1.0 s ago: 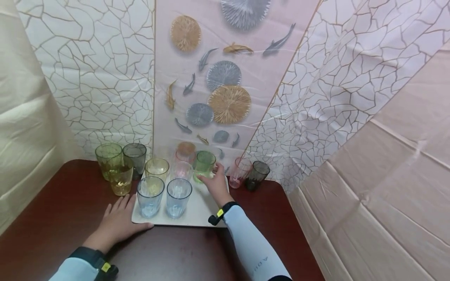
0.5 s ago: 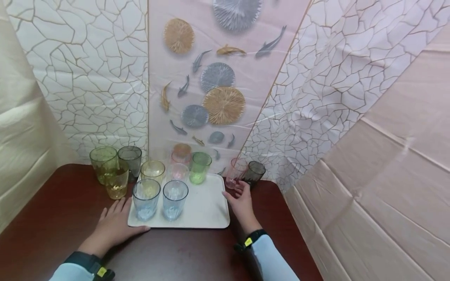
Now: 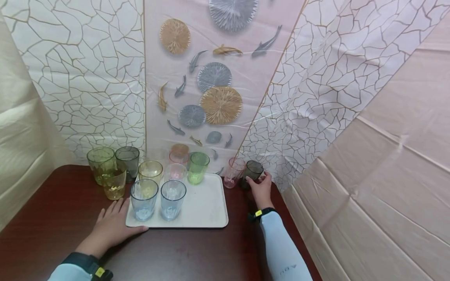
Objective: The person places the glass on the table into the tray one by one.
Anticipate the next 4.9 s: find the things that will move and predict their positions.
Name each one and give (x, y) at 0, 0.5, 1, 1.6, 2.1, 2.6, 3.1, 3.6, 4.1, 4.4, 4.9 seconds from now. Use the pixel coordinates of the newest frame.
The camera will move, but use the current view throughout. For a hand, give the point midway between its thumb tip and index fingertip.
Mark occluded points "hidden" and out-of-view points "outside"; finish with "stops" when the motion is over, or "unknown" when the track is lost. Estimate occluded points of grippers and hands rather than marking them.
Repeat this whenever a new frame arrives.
dark gray glass: (251, 174) (252, 174) (254, 176) (241, 185) (207, 184) (197, 184) stops
right hand: (260, 174) (259, 169) (263, 172) (250, 179) (214, 177) (203, 178) (203, 179) (236, 177) (241, 164) stops

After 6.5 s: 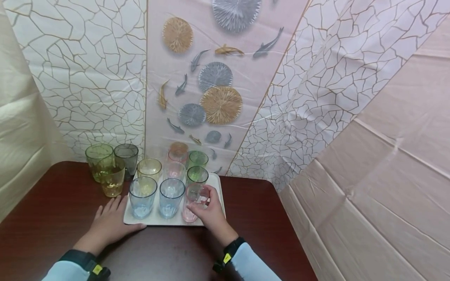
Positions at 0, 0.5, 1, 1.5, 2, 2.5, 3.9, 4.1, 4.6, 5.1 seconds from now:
yellow glass: (112, 180) (112, 180) (111, 180) (111, 182) (107, 206) (158, 226) (226, 209) (227, 193) (220, 170) (217, 169)
left hand: (142, 209) (127, 203) (111, 175) (111, 176) (110, 203) (159, 223) (129, 205) (126, 199) unknown
right hand: (200, 194) (209, 199) (216, 216) (218, 219) (211, 221) (193, 225) (232, 206) (233, 191) (226, 168) (223, 167)

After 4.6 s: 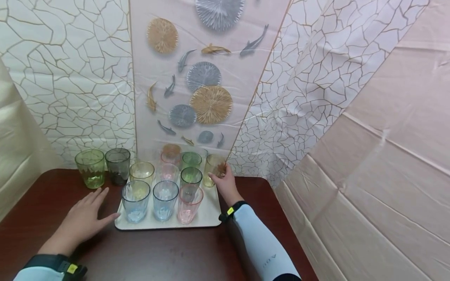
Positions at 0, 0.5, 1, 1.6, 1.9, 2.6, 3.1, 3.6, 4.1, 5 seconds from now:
green glass: (91, 169) (91, 169) (91, 169) (91, 169) (91, 169) (91, 169) (90, 168) (90, 169) (84, 189) (161, 228)
right hand: (219, 168) (217, 167) (217, 166) (223, 170) (226, 187) unknown

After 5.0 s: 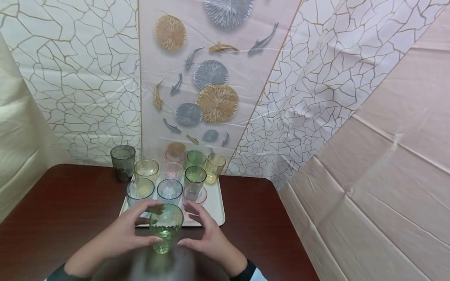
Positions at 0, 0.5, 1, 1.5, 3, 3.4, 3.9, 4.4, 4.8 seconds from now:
green glass: (165, 228) (176, 232) (198, 232) (220, 213) (215, 183) stops
left hand: (168, 220) (179, 226) (139, 221) (108, 197) (110, 196) (110, 196) (108, 197) (105, 201) (114, 169)
right hand: (188, 221) (184, 229) (204, 227) (227, 207) (223, 177) (223, 177) (233, 192) (236, 211) (238, 212)

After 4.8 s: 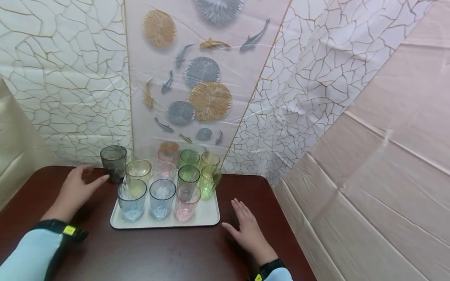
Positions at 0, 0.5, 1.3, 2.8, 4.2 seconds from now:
dark gray glass: (114, 164) (114, 164) (90, 203) (202, 226) (211, 200)
left hand: (104, 170) (115, 157) (92, 196) (154, 221) (149, 223)
right hand: (232, 210) (234, 212) (223, 216) (207, 221) (217, 195)

